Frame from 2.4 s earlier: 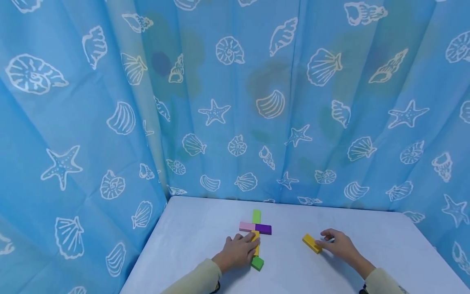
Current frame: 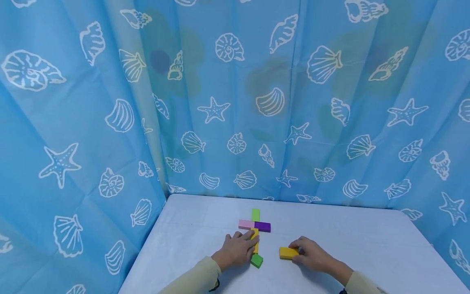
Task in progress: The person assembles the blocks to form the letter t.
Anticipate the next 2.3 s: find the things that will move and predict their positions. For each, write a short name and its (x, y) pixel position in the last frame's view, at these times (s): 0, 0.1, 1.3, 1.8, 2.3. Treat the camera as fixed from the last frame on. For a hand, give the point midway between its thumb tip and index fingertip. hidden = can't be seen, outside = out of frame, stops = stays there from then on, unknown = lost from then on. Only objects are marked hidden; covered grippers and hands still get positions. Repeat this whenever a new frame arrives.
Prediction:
yellow rectangular block: (289, 253) (288, 254) (275, 260) stops
right hand: (291, 249) (290, 250) (277, 256) stops

